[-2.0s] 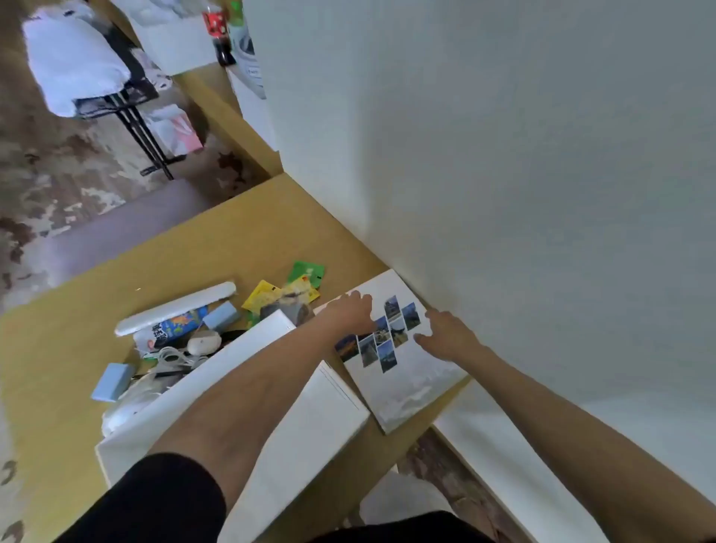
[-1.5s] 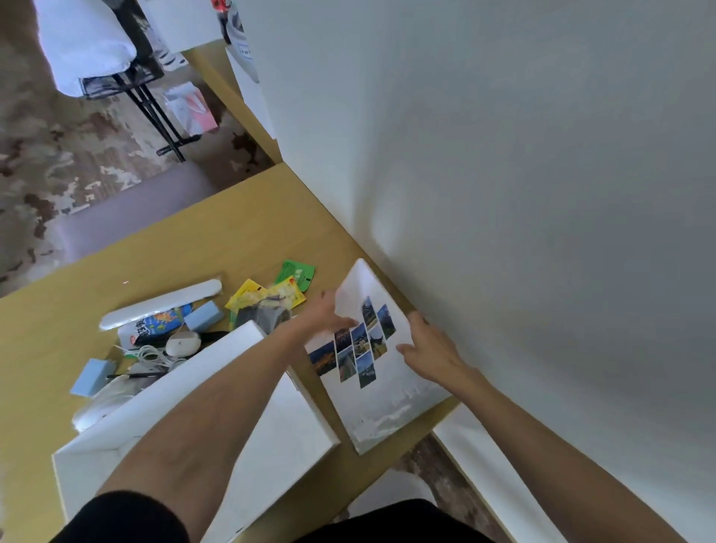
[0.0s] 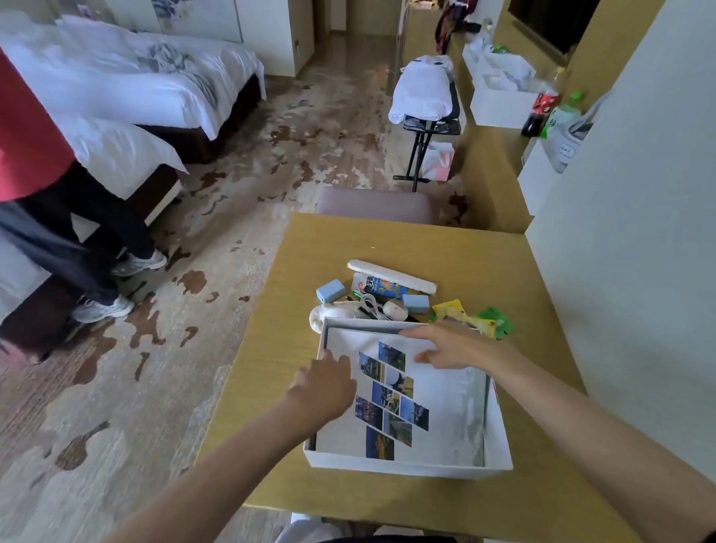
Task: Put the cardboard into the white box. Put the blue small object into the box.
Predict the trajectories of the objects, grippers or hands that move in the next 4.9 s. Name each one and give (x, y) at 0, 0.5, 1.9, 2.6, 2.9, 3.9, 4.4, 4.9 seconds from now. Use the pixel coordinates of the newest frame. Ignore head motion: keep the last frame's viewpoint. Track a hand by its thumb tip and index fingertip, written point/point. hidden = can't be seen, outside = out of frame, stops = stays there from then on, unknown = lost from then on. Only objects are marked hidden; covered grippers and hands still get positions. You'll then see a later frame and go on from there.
small light blue block: (330, 291) (330, 291) (336, 281) (362, 361) (362, 412) (334, 442) stops
small light blue block: (415, 302) (415, 302) (415, 289) (413, 367) (408, 416) (372, 447) stops
left hand: (351, 374)/(339, 366) (356, 382)/(369, 353) (344, 282)/(333, 278) (372, 365)/(367, 338) (361, 422)/(366, 397) (340, 419)/(342, 424) (340, 317)/(352, 312) (344, 299)/(349, 290)
right hand: (414, 356)/(398, 328) (425, 379)/(403, 350) (413, 296)/(416, 281) (410, 371)/(417, 350) (414, 432)/(404, 399) (384, 448)/(371, 434) (398, 342)/(392, 338) (405, 302)/(403, 297)

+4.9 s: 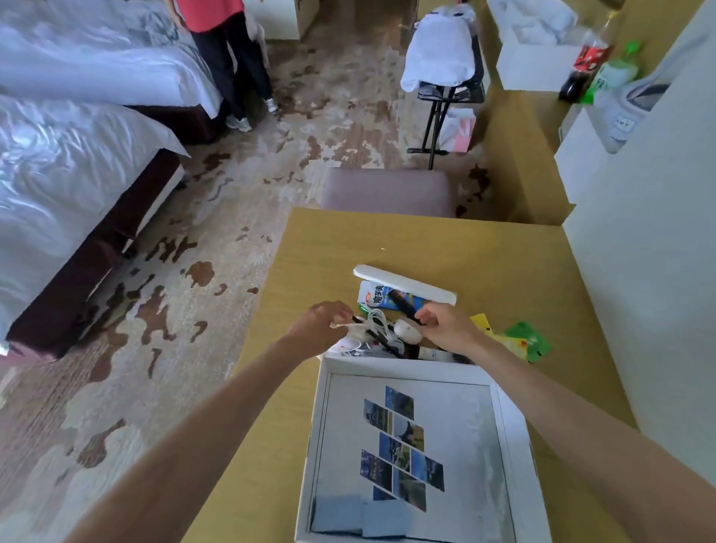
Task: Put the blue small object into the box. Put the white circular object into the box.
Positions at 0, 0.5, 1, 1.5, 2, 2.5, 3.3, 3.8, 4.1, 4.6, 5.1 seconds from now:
round white pad with bear face: (347, 339) (343, 319) (337, 310) (369, 404) (345, 398) stops
white earbud case: (407, 331) (408, 321) (425, 313) (409, 389) (374, 386) (411, 433) (421, 443) stops
crumpled white cloth piece: (324, 343) (324, 343) (324, 343) (324, 343) (324, 343) (324, 343) (325, 342) (323, 342) (288, 332) (304, 359) (358, 382)
white charger plug: hidden hidden hidden hidden hidden hidden (358, 335) (350, 335) (344, 336) (346, 298) (437, 397)
left hand: (345, 326)/(352, 314) (344, 328)/(347, 312) (339, 305)/(332, 298) (307, 378)/(322, 374) (327, 389)/(318, 370) (322, 378)/(316, 359) (316, 346)/(307, 339) (317, 334)/(314, 329) (278, 327)/(277, 321) (291, 370)/(302, 336) (337, 411)/(355, 370)
right hand: (418, 327)/(416, 318) (403, 334)/(403, 317) (391, 314)/(390, 310) (379, 404)/(382, 396) (346, 395)/(355, 383) (401, 447)/(402, 420) (377, 331)/(373, 326) (363, 345)/(356, 330) (345, 346)/(352, 329) (341, 306)/(360, 312) (425, 401)/(437, 395)

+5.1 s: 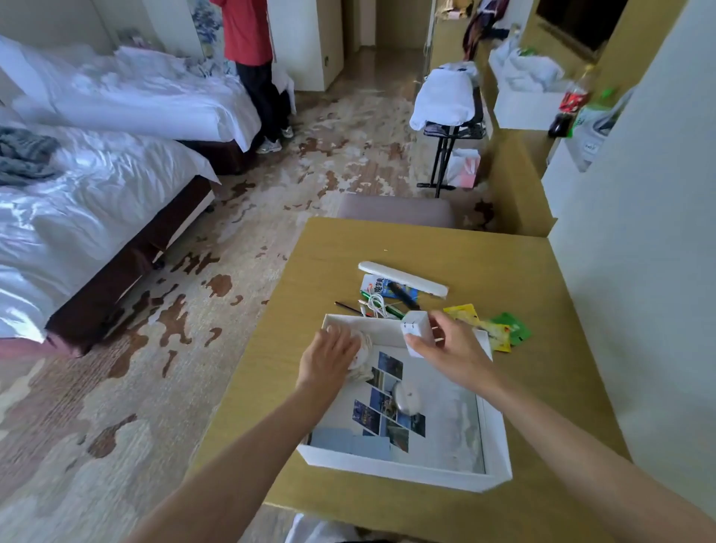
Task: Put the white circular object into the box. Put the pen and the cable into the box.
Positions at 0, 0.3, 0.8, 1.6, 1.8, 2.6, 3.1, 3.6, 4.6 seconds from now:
crumpled white cloth piece: (356, 341) (362, 349) (364, 354) (364, 340) stops
white charger plug: (416, 330) (422, 354) (411, 443) (411, 457) stops
thin black pen: (349, 308) (349, 308) (349, 308) (349, 308) (349, 308) (341, 293) (353, 290) (378, 361) (351, 334)
coiled white cable: hidden hidden hidden hidden hidden (378, 329) (419, 263) (447, 356) (349, 386)
left hand: (336, 364)/(354, 328) (359, 370)/(356, 335) (350, 361)/(355, 343) (331, 302)/(342, 299) (328, 288)/(339, 287) (332, 293)/(334, 293) (340, 301)/(344, 298) (364, 370)/(368, 366) (339, 343)/(349, 334)
right hand: (407, 335)/(418, 335) (410, 363)/(423, 357) (421, 446)/(422, 441) (414, 309)/(408, 309) (401, 300)/(399, 299) (381, 328)/(383, 324) (420, 270)/(416, 268) (441, 359)/(445, 356) (399, 371)/(399, 373)

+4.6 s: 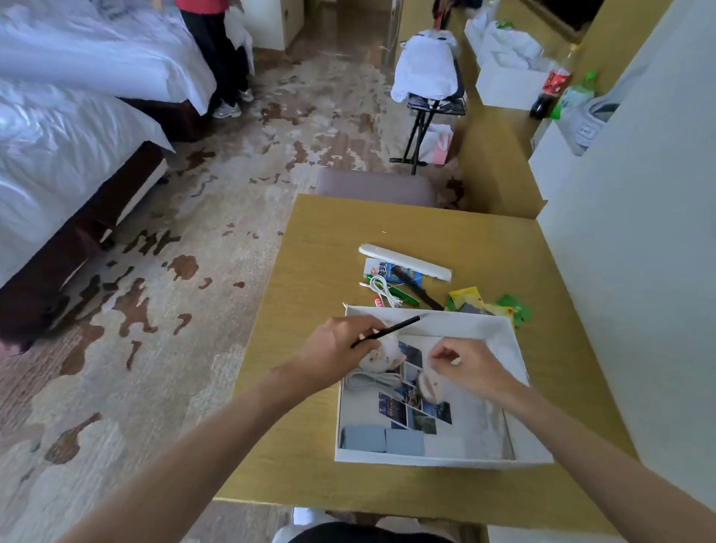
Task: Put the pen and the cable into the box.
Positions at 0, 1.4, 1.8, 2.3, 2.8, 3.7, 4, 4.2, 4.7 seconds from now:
thin black pen: (388, 330) (443, 429) stops
small looped white cable: (379, 288) (381, 286) (384, 286) (432, 265) (378, 384) (401, 398) (386, 394) (387, 390) (392, 393)
coiled white cable: (391, 306) (391, 306) (399, 306) (385, 278) (373, 315) (399, 416) (385, 414) (381, 414) (387, 415)
left hand: (376, 340)/(385, 329) (351, 299)/(357, 295) (390, 325)/(383, 324) (374, 287)/(370, 291) (360, 335)/(353, 331) (383, 408)/(384, 401) (364, 416)/(362, 409) (372, 407)/(368, 405) (375, 288)/(386, 287)
right hand: (430, 363)/(430, 364) (386, 292)/(394, 293) (385, 288)/(397, 296) (433, 270)/(440, 269) (383, 398)/(393, 393) (404, 426)/(401, 410) (392, 419)/(388, 410) (403, 421)/(405, 422) (438, 313)/(433, 325)

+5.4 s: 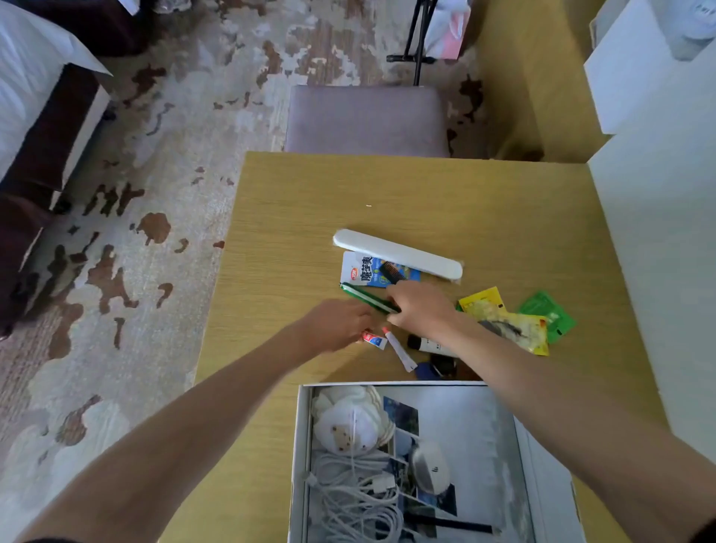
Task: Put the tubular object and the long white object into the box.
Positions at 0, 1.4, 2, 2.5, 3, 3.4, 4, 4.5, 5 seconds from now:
small red and blue toothpaste tube: (373, 338) (384, 483) (407, 495) (434, 529) (431, 522) stops
green pen-shaped tube: (370, 299) (443, 437) (449, 508) stops
small white tube with red cap: (399, 349) (399, 349) (399, 349) (399, 349) (399, 349) (398, 351) (433, 299) (450, 305) (472, 435)
long white case: (398, 254) (398, 254) (398, 254) (398, 254) (398, 254) (398, 254) (398, 254) (393, 260) (421, 342)
blue and white snack packet: (375, 271) (375, 271) (375, 271) (375, 271) (375, 271) (375, 271) (385, 282) (374, 287) (374, 287)
left hand: (368, 328)/(375, 317) (377, 507)/(375, 478) (410, 522)/(414, 498) (458, 521)/(448, 504) (355, 336)/(366, 336) (338, 299)/(344, 296) (373, 294)/(371, 276) (368, 259)/(382, 244) (380, 379)/(390, 344)
right hand: (389, 312)/(394, 305) (479, 460)/(468, 439) (489, 509)/(473, 485) (533, 511)/(515, 482) (455, 347)/(444, 340) (381, 333)/(409, 325) (430, 285)/(433, 293) (449, 294)/(447, 298) (479, 466)/(471, 458)

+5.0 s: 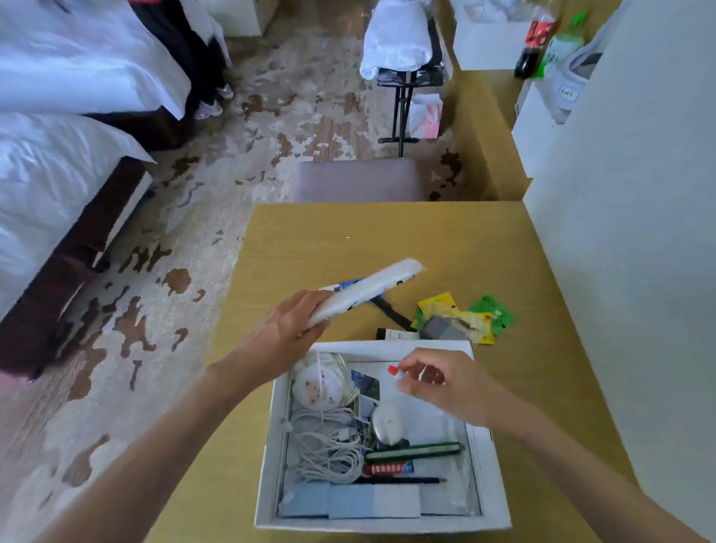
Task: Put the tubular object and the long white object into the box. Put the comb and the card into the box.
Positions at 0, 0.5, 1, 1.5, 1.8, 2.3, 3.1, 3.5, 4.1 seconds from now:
small white tube with red cap: (403, 372) (403, 472) stops
long white case: (356, 294) (341, 406) (383, 497) (364, 498) (367, 498) (377, 500) (397, 483) stops
black comb: (392, 312) (392, 312) (392, 312) (392, 312) (392, 312) (392, 312) (392, 312) (376, 299) (390, 261)
left hand: (328, 319)/(336, 297) (327, 438)/(320, 402) (371, 515)/(387, 463) (325, 489)/(342, 471) (303, 480)/(334, 464) (305, 450)/(315, 446) (303, 313)/(316, 314) (336, 297)/(335, 286) (340, 285)/(336, 283)
right hand: (397, 378)/(395, 377) (408, 458)/(395, 443) (402, 496)/(399, 474) (392, 496)/(393, 478) (397, 490)/(392, 477) (396, 495)/(384, 478) (392, 309)/(384, 309) (377, 302)/(383, 296) (390, 259)/(388, 266)

